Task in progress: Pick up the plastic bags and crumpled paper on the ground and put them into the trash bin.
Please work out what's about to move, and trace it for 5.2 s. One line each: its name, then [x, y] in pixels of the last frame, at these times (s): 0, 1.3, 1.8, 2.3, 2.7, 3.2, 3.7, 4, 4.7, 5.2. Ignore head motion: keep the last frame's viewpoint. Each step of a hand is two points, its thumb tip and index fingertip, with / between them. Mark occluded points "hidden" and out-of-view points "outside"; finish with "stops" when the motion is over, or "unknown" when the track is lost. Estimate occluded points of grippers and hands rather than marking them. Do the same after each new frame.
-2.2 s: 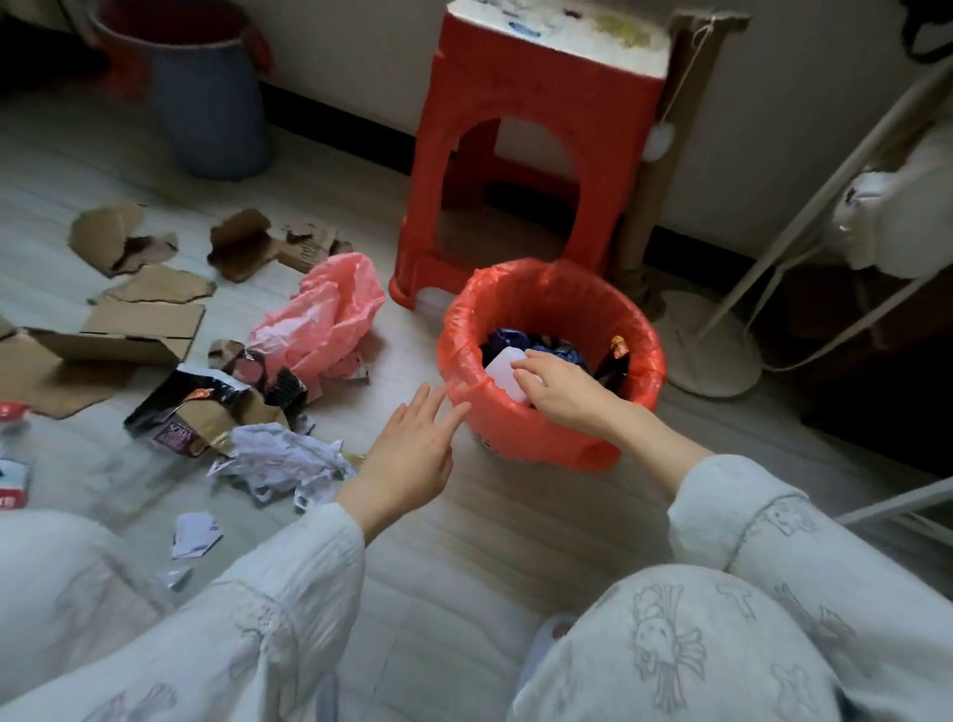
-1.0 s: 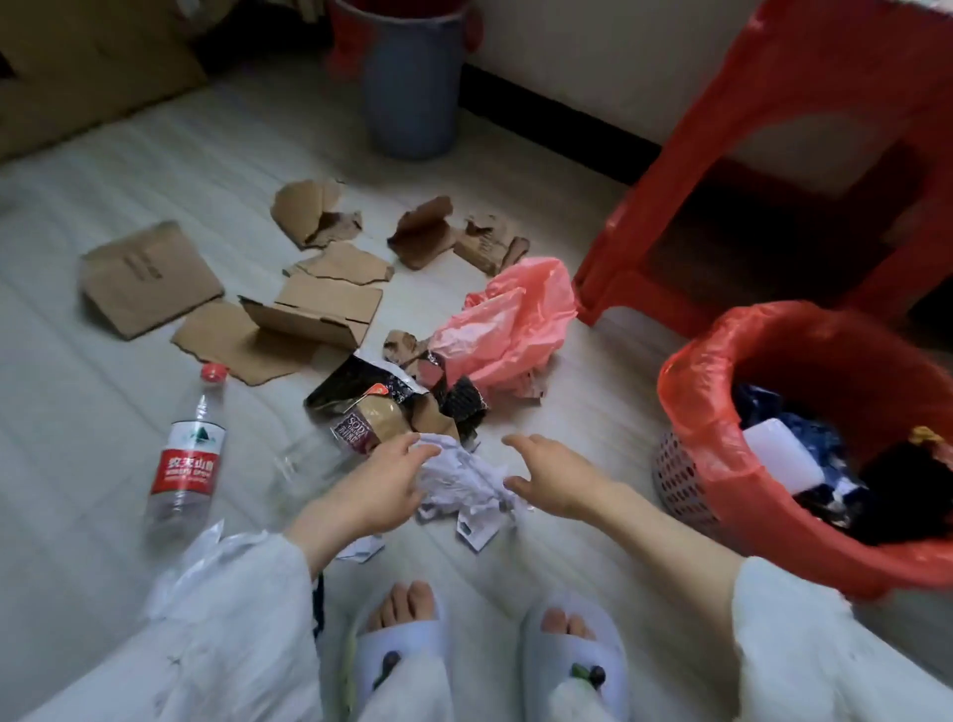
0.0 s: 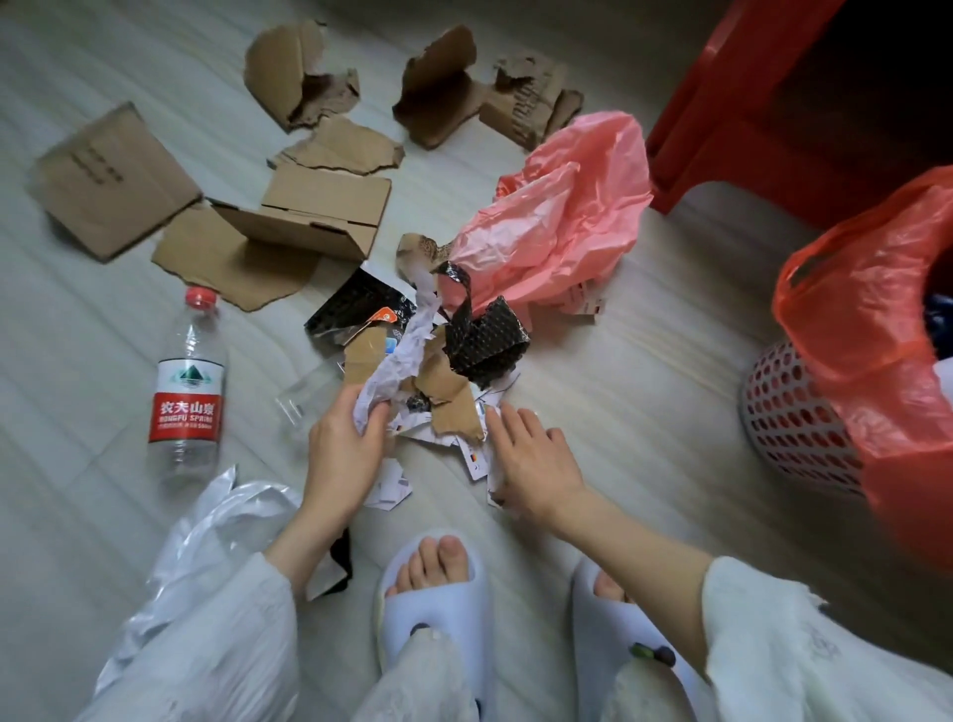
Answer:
crumpled white paper with brown strip: [396, 362] hidden outside outside outside outside outside stops
white printed paper card: [493, 464] outside outside stops
pink plastic bag: [551, 216] [551, 216] [551, 216] [551, 216] [551, 216] [551, 216] [551, 216] [558, 213] [775, 179] outside
right hand: [497, 474]/[491, 400] outside outside outside [951, 409]/outside outside [746, 257]/[729, 214] [610, 283]/[615, 242] unknown

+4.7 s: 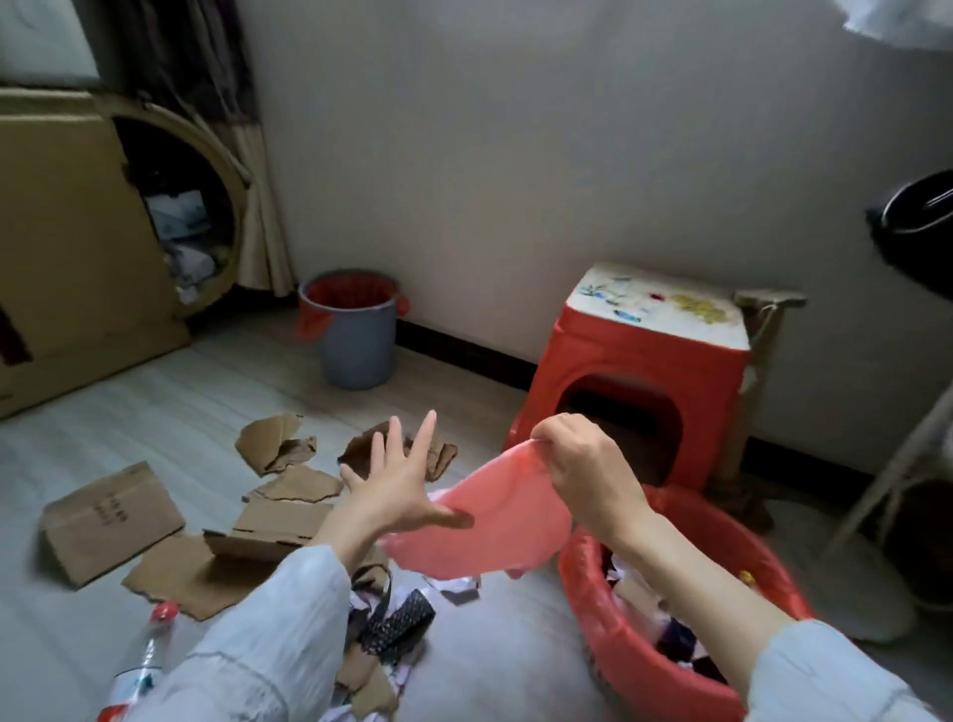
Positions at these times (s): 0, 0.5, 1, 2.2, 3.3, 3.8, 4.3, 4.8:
pink plastic bag: [491, 517] [521, 489] [555, 488] [534, 500] [508, 509] [504, 515] [548, 481] [539, 510]
left hand: [479, 526]/[430, 407] [450, 494]/[462, 460] [506, 512]/[516, 512] [499, 486]/[518, 467] [508, 557]/[483, 475] [459, 494]/[482, 476] [515, 487]/[541, 465] [522, 545]/[518, 451]
right hand: [543, 448]/[537, 448] [597, 465]/[592, 453] [527, 520]/[556, 424] [563, 463]/[551, 467] [521, 535]/[499, 525] [514, 551]/[505, 464] [575, 476]/[587, 471] [575, 519]/[554, 479]

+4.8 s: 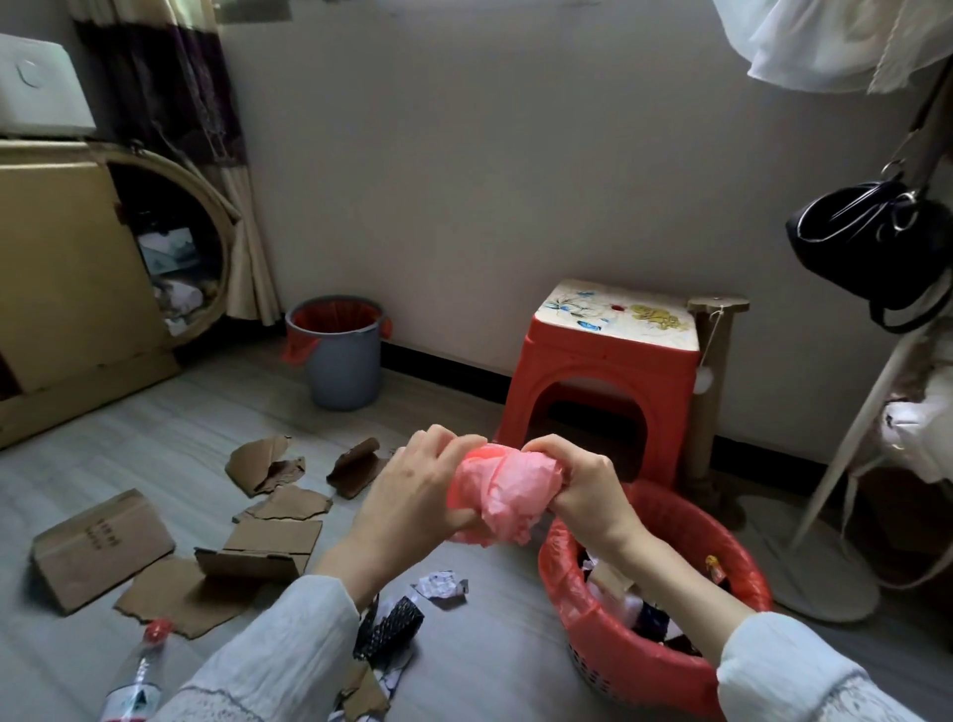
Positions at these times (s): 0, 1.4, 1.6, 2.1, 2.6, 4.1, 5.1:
pink plastic bag: [503, 491] [591, 471] [651, 514] [646, 566] [647, 579] [664, 579] [664, 579]
black bubble mailer piece: [392, 628] [392, 628] [392, 628] [392, 628] [392, 628] [392, 628] [402, 574]
crinkled white label scrap: [439, 587] [439, 587] [439, 587] [439, 587] [439, 587] [439, 587] [461, 552]
left hand: [487, 520]/[482, 439] [520, 494]/[567, 474] [566, 531]/[573, 520] [605, 601]/[610, 579] [603, 597]/[601, 572] [391, 588]/[401, 572] [391, 572]/[398, 565]
right hand: [533, 495]/[515, 463] [606, 493]/[599, 454] [685, 523]/[672, 498] [619, 578]/[634, 585] [622, 601]/[630, 574] [469, 562]/[460, 547] [471, 549]/[472, 557]

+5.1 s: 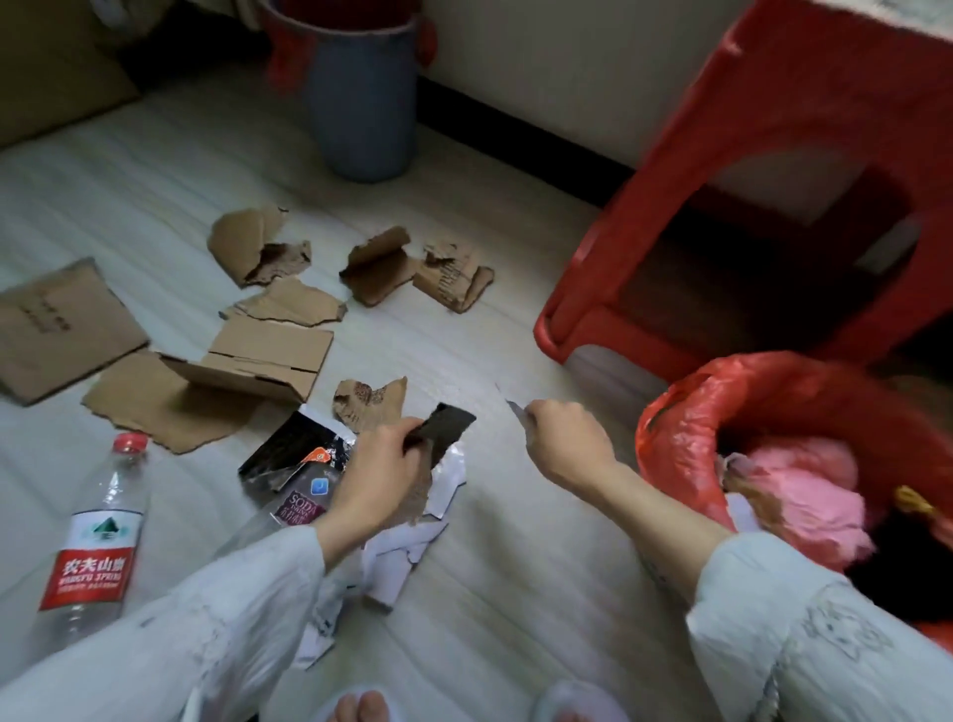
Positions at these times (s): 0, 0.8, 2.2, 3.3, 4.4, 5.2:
black bubble mailer piece: [435, 439] [949, 401] [753, 475] [764, 475] stops
crinkled white label scrap: [521, 415] outside [900, 532] stops
bunch of white paper and cardboard scraps: [396, 548] [396, 548] [396, 548] [396, 548] [402, 543] [473, 461]
white paper scrap with blue mark: [448, 476] [448, 476] [448, 476] [439, 463] [464, 531] [579, 428]
left hand: [418, 435]/[430, 424] [906, 377]/[933, 354] [760, 513]/[743, 447] [409, 576]/[389, 508] [377, 579]/[364, 533] [456, 506]/[447, 474]
right hand: [539, 417]/[536, 425] outside [743, 497]/[731, 458] [458, 502]/[440, 466] [466, 551]/[479, 504] [579, 435]/[595, 446]

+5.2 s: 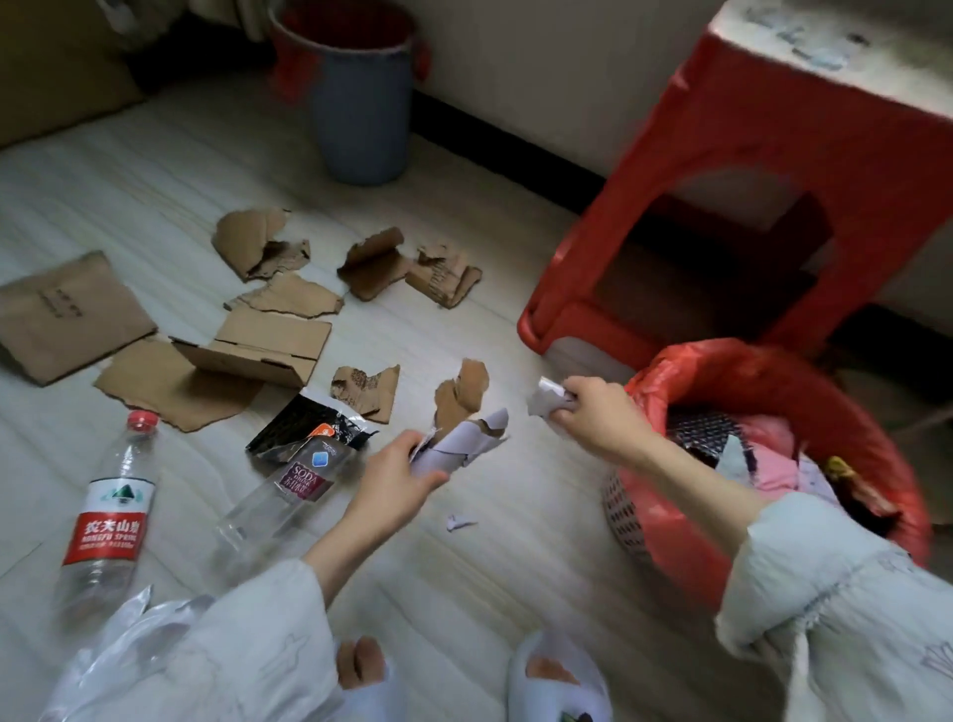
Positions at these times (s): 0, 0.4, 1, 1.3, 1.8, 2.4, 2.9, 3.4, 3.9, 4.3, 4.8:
bunch of white paper and cardboard scraps: [460, 424] [721, 396] [742, 454] [717, 450] [701, 455] [711, 497] stops
white paper scrap with blue mark: [549, 397] [816, 399] [780, 474] [776, 476] [771, 480] [763, 486] hidden hidden hidden hidden hidden
black foil pouch: [305, 427] [305, 427] [305, 427] [305, 427] [305, 427] [305, 427] [305, 427] [314, 424] [270, 413] [187, 470] [256, 443]
flat folded white paper scrap: [295, 567] [295, 567] [295, 567] [295, 567] [295, 567] [295, 567] [295, 567] [295, 567] [295, 567] [284, 585] [339, 555]
tiny white paper scrap: [459, 523] [459, 523] [459, 523] [459, 523] [459, 523] [459, 523] [438, 526] [417, 530] [395, 534] hidden hidden
left hand: [445, 468]/[437, 442] [653, 427]/[652, 406] [707, 464]/[730, 400] [716, 472]/[692, 413] [700, 478]/[691, 424] [440, 460]/[443, 434] [339, 471]/[306, 410] [356, 424]/[310, 409] [261, 413]/[262, 412] [176, 458]/[176, 469] [248, 427]/[251, 426]
right hand: [551, 407]/[564, 416] [797, 415]/[791, 419] [778, 455]/[760, 437] [709, 481]/[700, 423] [665, 480]/[660, 452] [538, 471]/[516, 444] [434, 489]/[438, 458] [449, 527]/[444, 530] [405, 534]/[400, 537] [324, 582]/[317, 578] [367, 555]/[359, 547]

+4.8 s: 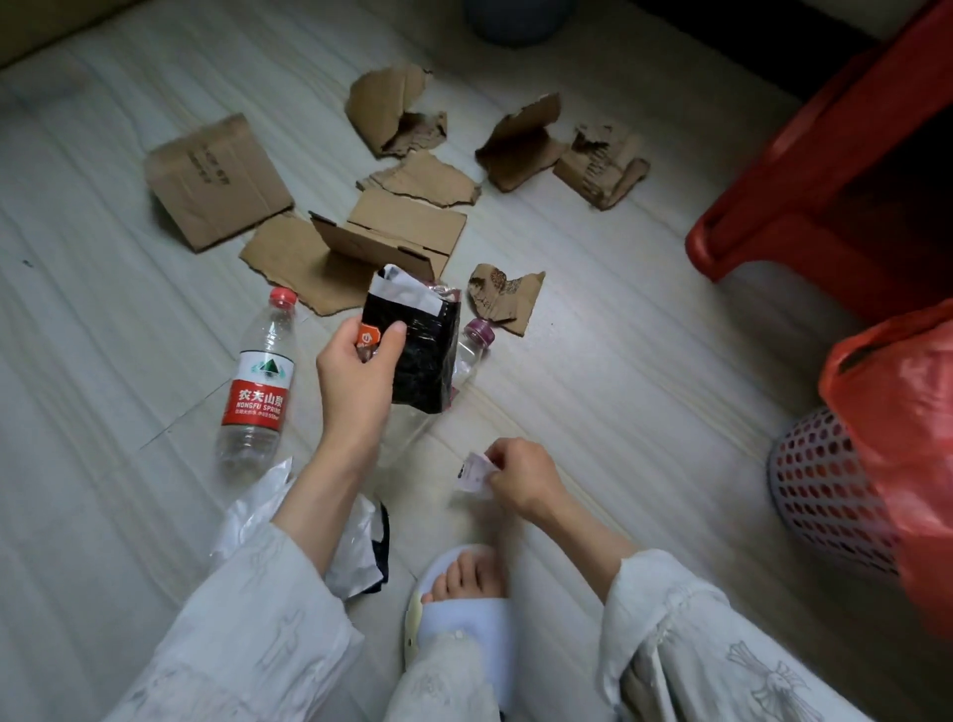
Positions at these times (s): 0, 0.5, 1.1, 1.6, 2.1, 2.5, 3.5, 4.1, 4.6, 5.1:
black foil pouch: [410, 339] outside outside outside [934, 369] outside outside stops
flat folded white paper scrap: [476, 472] outside outside outside outside hidden hidden hidden hidden hidden
translucent white plastic bag: [305, 533] [305, 533] [305, 533] [305, 533] [305, 533] [305, 533] [305, 533] [271, 550] [190, 483] [395, 497]
left hand: [399, 320]/[404, 320] outside outside outside outside outside [346, 509]/[358, 470] [320, 551]/[314, 490] [166, 411]/[163, 352] [401, 523]/[403, 436]
right hand: [496, 474]/[486, 462] outside outside outside outside outside [470, 502]/[458, 455] [385, 530]/[399, 482] [353, 423]/[386, 391] [428, 440]/[416, 405]

